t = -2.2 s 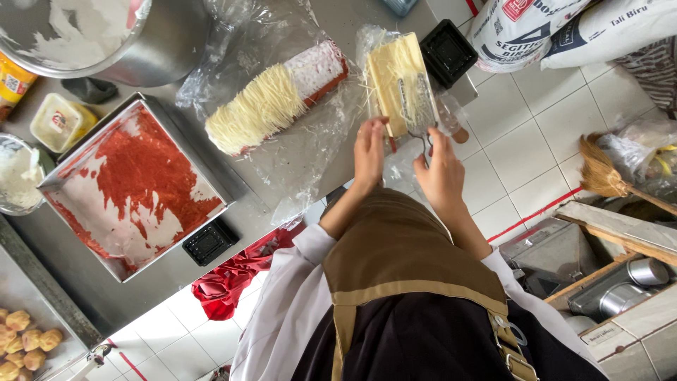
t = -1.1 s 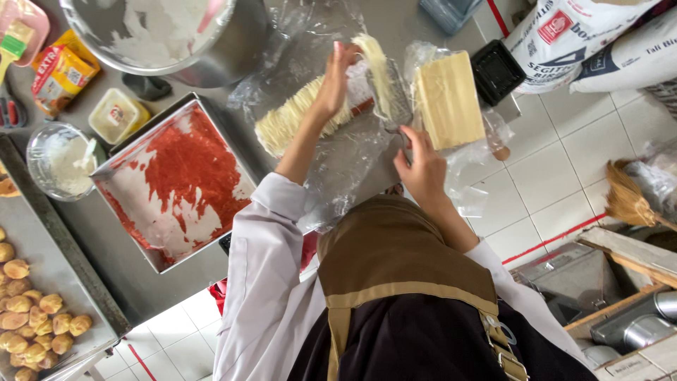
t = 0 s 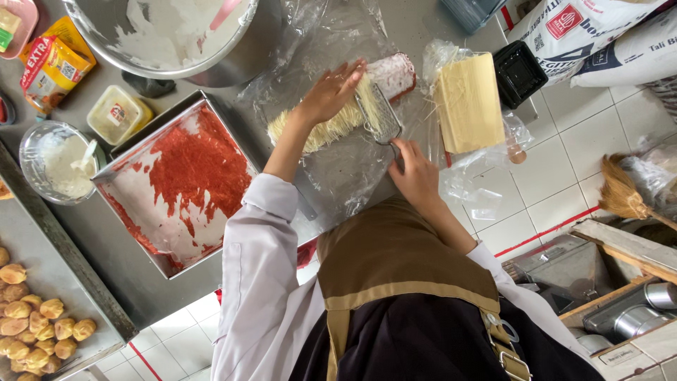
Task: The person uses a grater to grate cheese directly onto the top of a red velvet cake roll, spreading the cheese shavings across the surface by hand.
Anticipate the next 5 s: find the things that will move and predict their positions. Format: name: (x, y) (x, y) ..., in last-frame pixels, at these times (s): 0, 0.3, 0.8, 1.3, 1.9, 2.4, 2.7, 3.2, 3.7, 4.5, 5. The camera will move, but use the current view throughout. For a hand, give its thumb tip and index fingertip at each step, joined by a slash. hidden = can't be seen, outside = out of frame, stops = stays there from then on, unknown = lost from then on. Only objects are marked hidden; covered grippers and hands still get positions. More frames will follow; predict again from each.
metal hand grater: (380, 116) (380, 117) (386, 138) (404, 154) (383, 88) (376, 80) (377, 93) (388, 119) (409, 128) (494, 85) (482, 64)
left hand: (357, 77)/(363, 63) (365, 81)/(364, 56) (365, 82)/(363, 56) (373, 111)/(367, 66) (345, 87)/(330, 55) (376, 120)/(384, 97) (374, 117)/(385, 95) (367, 122)/(375, 94) (361, 137)/(371, 105) (352, 114)/(352, 78) (451, 160)/(436, 106)
right hand: (393, 162)/(393, 141) (393, 162)/(394, 140) (401, 181)/(402, 158) (425, 195)/(423, 170) (401, 134)/(401, 107) (388, 124)/(396, 88) (393, 132)/(400, 95) (410, 155)/(413, 117) (436, 167)/(434, 131) (492, 134)/(507, 105) (478, 103)/(490, 80)

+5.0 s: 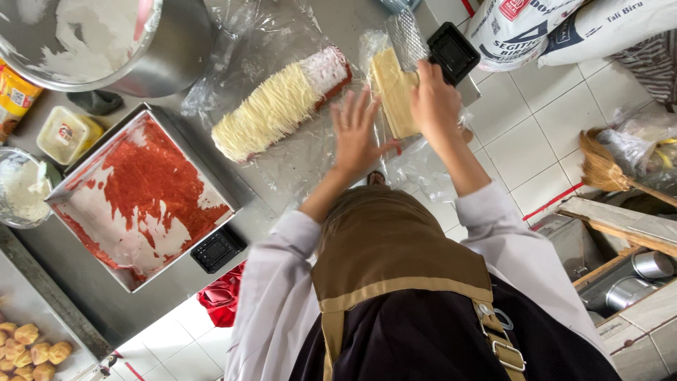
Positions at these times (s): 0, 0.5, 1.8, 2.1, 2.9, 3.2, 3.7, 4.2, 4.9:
metal hand grater: (410, 47) (412, 24) (424, 73) (426, 80) (433, 109) (431, 113) (430, 129) (358, 102) (313, 101)
left hand: (400, 145)/(374, 94) (437, 131)/(409, 108) (429, 123)/(411, 105) (431, 121)/(405, 104) (431, 125)/(404, 102) (420, 127)/(399, 102) (376, 103)/(402, 114) (291, 50)/(318, 44) (270, 50)/(271, 68)
right hand: (415, 86)/(420, 62) (423, 64)/(423, 51) (429, 116)/(435, 95) (432, 125)/(436, 104) (439, 150)/(441, 135) (437, 160)/(440, 141) (439, 178)/(440, 155) (372, 153)/(371, 127) (333, 148)/(329, 126)

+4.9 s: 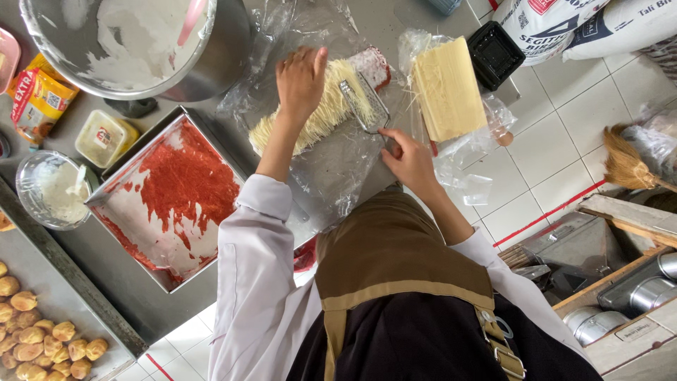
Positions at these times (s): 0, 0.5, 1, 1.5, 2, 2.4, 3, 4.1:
metal hand grater: (367, 106) (370, 112) (388, 147) (387, 80) (368, 80) (378, 103) (434, 108) (430, 37)
left hand: (324, 53)/(319, 70) (345, 75)/(349, 56) (358, 88)/(347, 50) (346, 79)/(341, 48) (363, 101)/(369, 81) (358, 103)/(363, 80) (362, 126)/(370, 94) (470, 137)/(430, 92)
right hand: (383, 153)/(382, 131) (386, 159)/(394, 121) (407, 186)/(411, 150) (400, 129)/(402, 114) (378, 118)/(382, 102) (402, 142)/(400, 126) (453, 155)/(455, 138) (434, 69)/(435, 54)

